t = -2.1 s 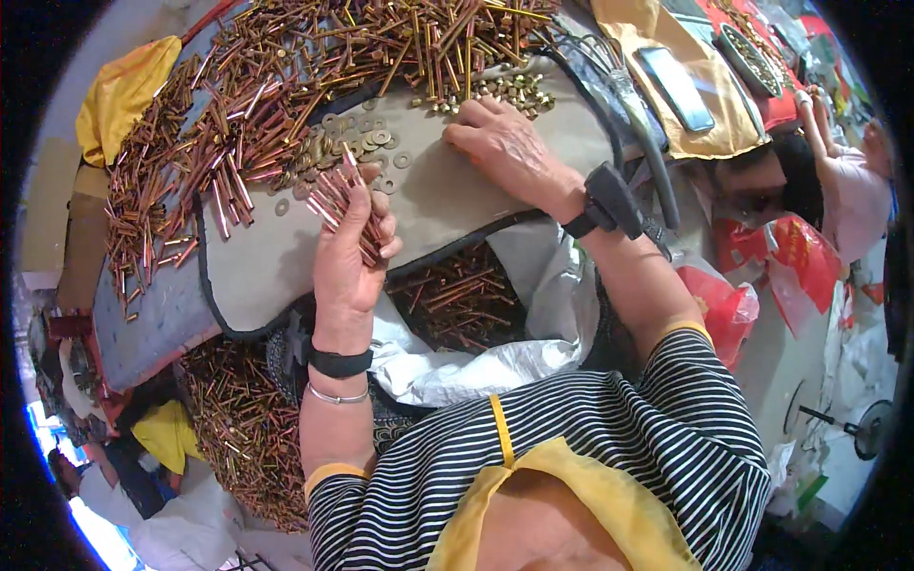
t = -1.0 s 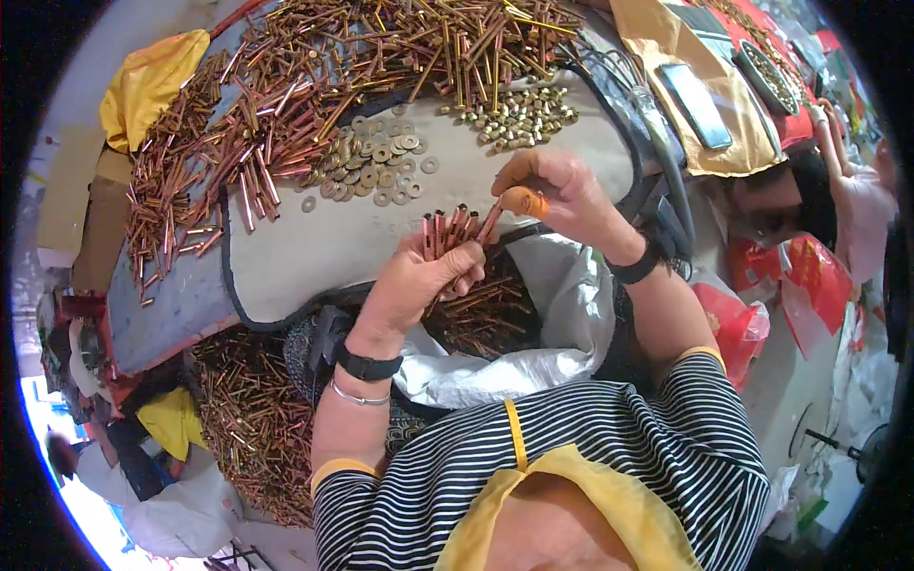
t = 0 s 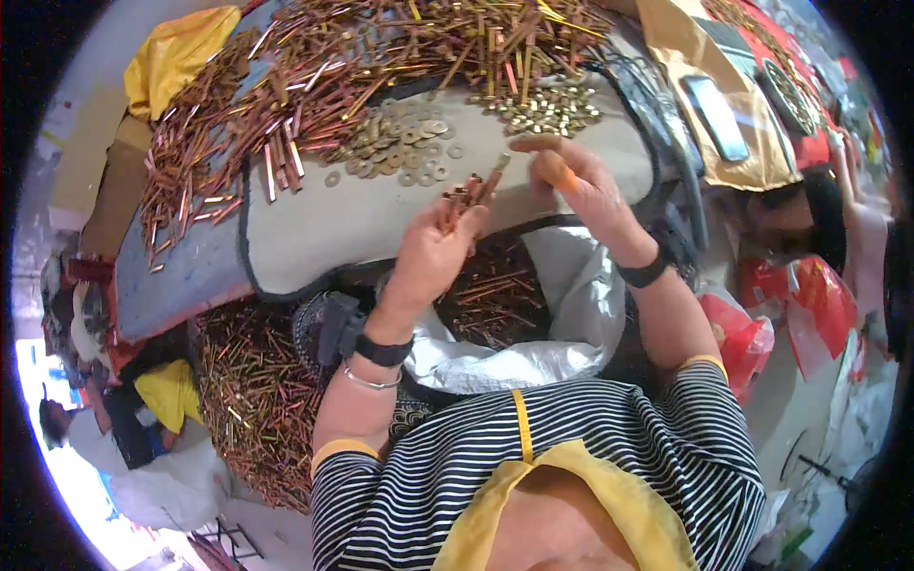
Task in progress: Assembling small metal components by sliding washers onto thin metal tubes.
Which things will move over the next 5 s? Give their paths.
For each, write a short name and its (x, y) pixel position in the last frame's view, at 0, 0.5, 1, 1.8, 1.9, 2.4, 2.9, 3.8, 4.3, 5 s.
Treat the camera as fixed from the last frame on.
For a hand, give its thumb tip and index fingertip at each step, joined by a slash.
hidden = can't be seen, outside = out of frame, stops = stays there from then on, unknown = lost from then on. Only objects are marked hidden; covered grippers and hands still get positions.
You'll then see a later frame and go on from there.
bunch of copper tubes: (461, 203) (451, 194) (468, 205) (372, 174) (362, 172) (319, 161) (311, 147) (318, 172) (320, 178) (333, 185)
copper tube with bolt: (491, 180) (486, 170) (502, 188) (516, 212) (520, 232) hidden hidden hidden hidden hidden
left hand: (488, 211)/(486, 210) (482, 194)/(488, 194) (492, 221)/(488, 229) (495, 243)/(499, 228) (496, 251)/(503, 236) (329, 167)/(317, 153) (326, 152)/(313, 145) (333, 162)/(341, 155) (318, 158)/(331, 144) (336, 167)/(339, 154)
right hand: (543, 154)/(516, 161) (574, 131)/(518, 115) (532, 163)/(529, 166) (527, 189)/(525, 193) (543, 173)/(533, 176) (526, 172)/(511, 173) (524, 183)/(513, 177) (516, 179)/(509, 171) (483, 142)/(473, 132) (405, 116)/(390, 111)

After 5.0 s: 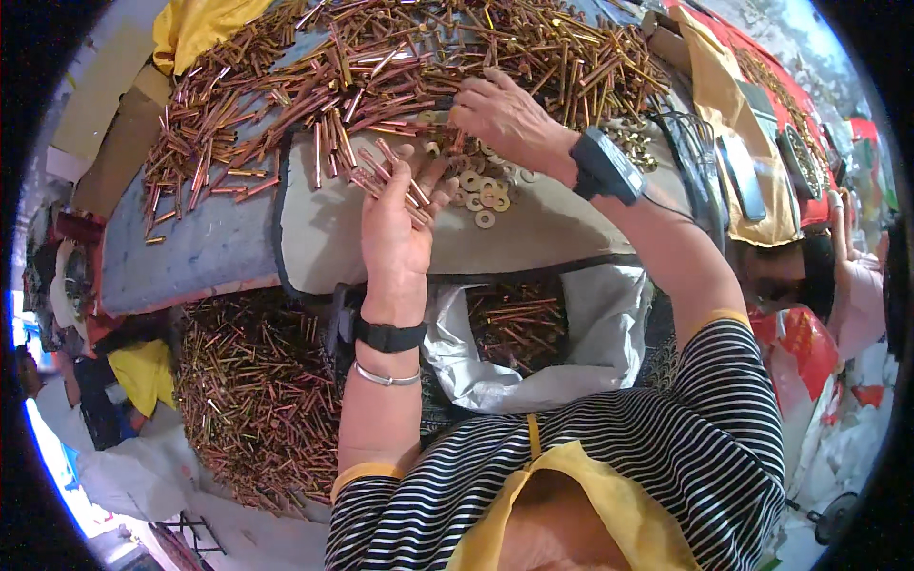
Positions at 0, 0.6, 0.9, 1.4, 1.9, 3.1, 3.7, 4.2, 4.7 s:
bunch of copper tubes: (391, 181) (412, 175) (427, 179) (403, 180) (435, 189) (475, 192) (514, 214) (525, 215) (533, 226)
copper tube: hidden hidden hidden (416, 157) (470, 164) (491, 153) (547, 192) (563, 202) (580, 222)
long brass bolt: hidden (567, 121) (559, 182) (536, 174) (554, 201) hidden hidden hidden hidden
small brass nut: hidden hidden hidden hidden hidden hidden (614, 157) (604, 186) (597, 205)
left hand: (401, 163)/(402, 149) (418, 158)/(424, 139) (426, 155)/(434, 134) (396, 156)/(406, 143) (453, 162)/(457, 149) (496, 173)/(505, 155) (545, 211)/(551, 206) (560, 222)/(559, 214) (564, 239)/(563, 236)
right hand: (473, 125)/(459, 117) (563, 139)/(560, 107) (571, 193)/(563, 171) (556, 184)/(556, 177) (572, 204)/(546, 192) (608, 169)/(604, 157) (617, 175)/(608, 162) (613, 191)/(599, 175) (603, 209)/(602, 197)

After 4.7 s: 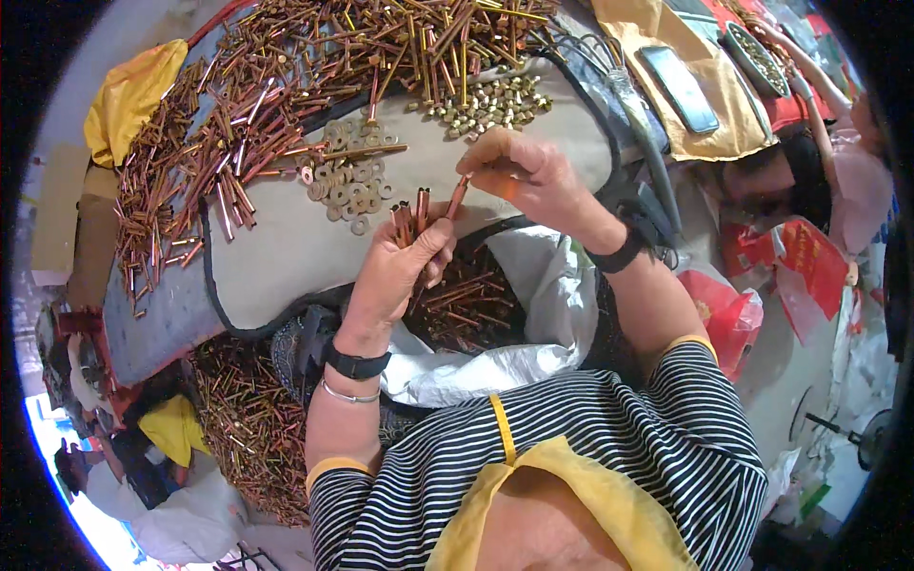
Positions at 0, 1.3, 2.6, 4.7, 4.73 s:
bunch of copper tubes: (410, 218) (411, 227) (410, 227) (281, 239) (281, 239)
copper tube: (457, 198) (446, 209) (442, 209) hidden hidden
long brass bolt: (374, 150) (374, 150) (374, 150) (400, 200) (399, 202)
small brass nut: (467, 176) (457, 190) (454, 192) hidden hidden
left hand: (443, 222)/(450, 217) (437, 227)/(436, 234) (443, 231)/(437, 239) (258, 215)/(271, 191) (257, 216)/(271, 193)
right hand: (477, 178)/(470, 165) (467, 183)/(464, 180) (465, 183)/(464, 179) (425, 193)/(428, 189) (425, 196)/(431, 192)

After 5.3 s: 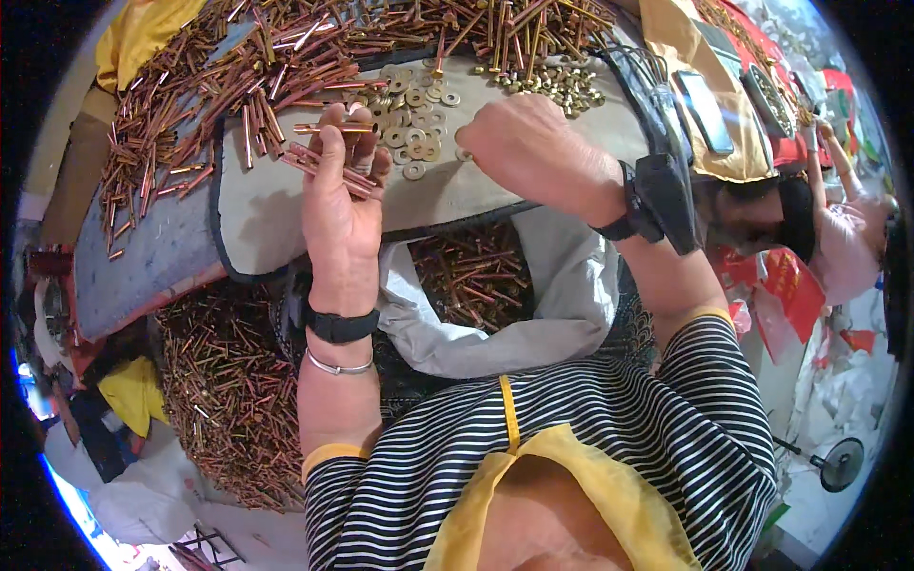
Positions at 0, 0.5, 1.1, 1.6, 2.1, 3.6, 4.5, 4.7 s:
bunch of copper tubes: (328, 170) (360, 160) (365, 159) (398, 164) (412, 155) (446, 144) (471, 179) (499, 194)
copper tube: (337, 128) (381, 125) (384, 123) (428, 126) (452, 128) (467, 105) (529, 168) (518, 165)
long brass bolt: (466, 154) (479, 154) (511, 156) (500, 139) (497, 138) hidden hidden hidden
small brass nut: hidden hidden hidden hidden hidden (555, 103) (544, 150) (542, 150)
flat metal washer: (463, 153) (464, 155) (499, 157) hidden hidden hidden hidden hidden
left hand: (328, 131)/(336, 115) (369, 126)/(377, 115) (372, 125)/(381, 116) (418, 127)/(425, 121) (452, 138)/(448, 120) (480, 128)/(485, 121) (514, 185)/(516, 185) (511, 184)/(509, 164)
right hand: (481, 147)/(488, 145) (504, 157)/(474, 147) (530, 157)/(498, 153) (519, 145)/(496, 122) (511, 141)/(512, 82) (562, 112)/(555, 100) (549, 145)/(544, 142) (533, 141)/(539, 144)

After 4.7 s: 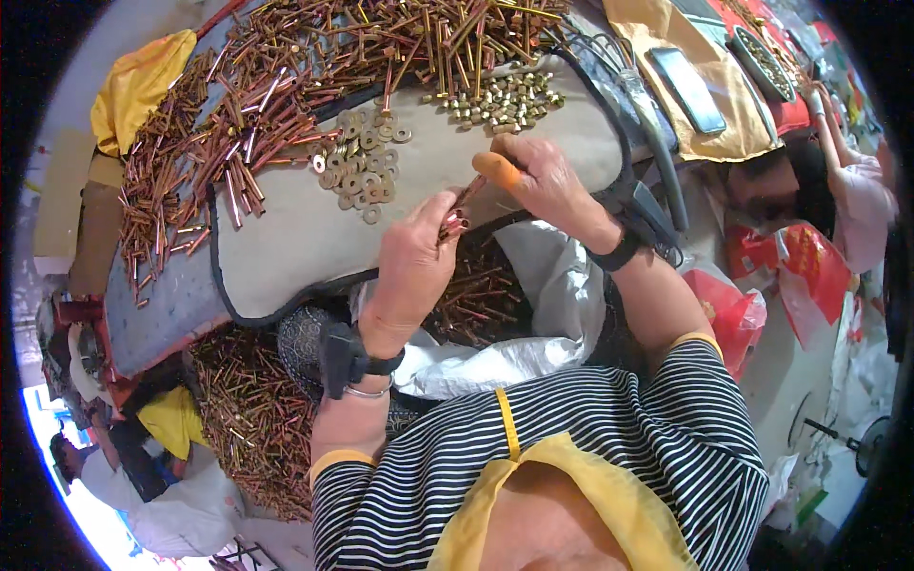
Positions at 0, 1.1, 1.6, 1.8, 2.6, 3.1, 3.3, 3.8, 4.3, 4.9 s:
bunch of copper tubes: (451, 226) (422, 222) (424, 222) (422, 224) (425, 226) (437, 263) (319, 202) (349, 204) (288, 206) (281, 219)
copper tube: (468, 193) (464, 194) (467, 195) (467, 196) (461, 208) (482, 242) hidden hidden hidden hidden
long brass bolt: hidden hidden hidden hidden hidden hidden hidden (448, 22) (457, 177) (392, 189)
left hand: (462, 214)/(459, 194) (459, 216)/(459, 206) (460, 219)/(460, 207) (460, 222)/(460, 208) (457, 223)/(460, 215) (450, 246)/(456, 222) (350, 185)/(371, 181) (356, 192)/(364, 163) (286, 185)/(292, 162) (264, 196)/(277, 174)
right hand: (480, 165)/(492, 164) (487, 164)/(484, 163) (487, 164)/(488, 168) (481, 178)/(479, 168) (479, 185)/(478, 184) (490, 164)/(485, 163) (492, 61)/(487, 48) (468, 22)/(454, 12) (491, 174)/(475, 155) (415, 196)/(389, 181)

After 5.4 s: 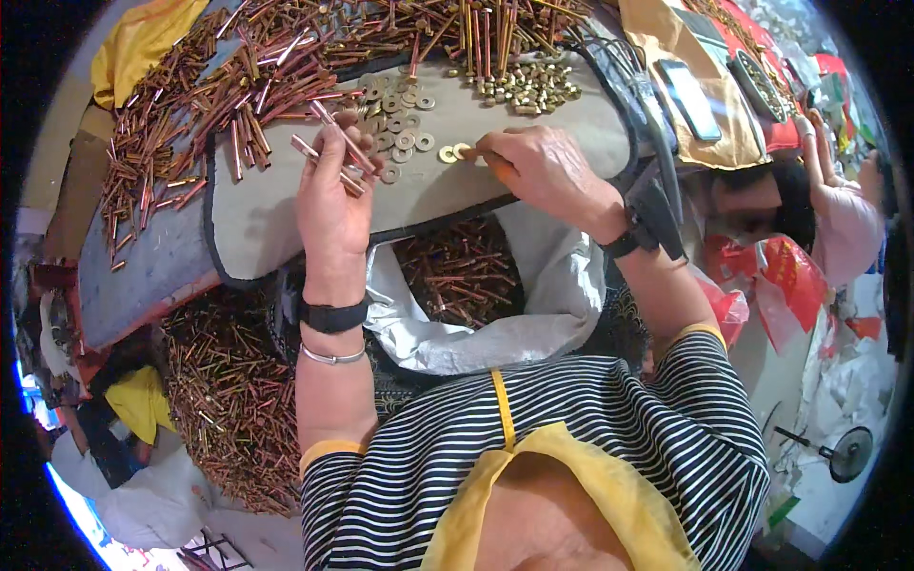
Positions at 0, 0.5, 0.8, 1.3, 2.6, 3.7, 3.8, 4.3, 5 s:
bunch of copper tubes: (328, 163) (337, 169) (361, 167) (425, 162) (413, 176) (423, 178) (420, 181) stops
copper tube: (344, 138) (371, 134) (395, 130) hidden (472, 150) (472, 156) stops
long brass bolt: (474, 153) (473, 144) (472, 126) hidden hidden hidden hidden hidden hidden
flat metal washer: (463, 151) (464, 147) (467, 124) hidden hidden hidden hidden hidden hidden
left hand: (325, 129)/(344, 117) (345, 130)/(354, 121) (374, 131)/(380, 126) (443, 150)/(449, 137) (462, 168)/(469, 168) (463, 171)/(466, 165) (464, 177)/(463, 173) stops
right hand: (499, 158)/(491, 150) (492, 142)/(451, 139) (489, 135)/(475, 114) (434, 182)/(435, 92) (502, 137)/(493, 123) (499, 135)/(492, 129) (501, 131)/(499, 132) stops

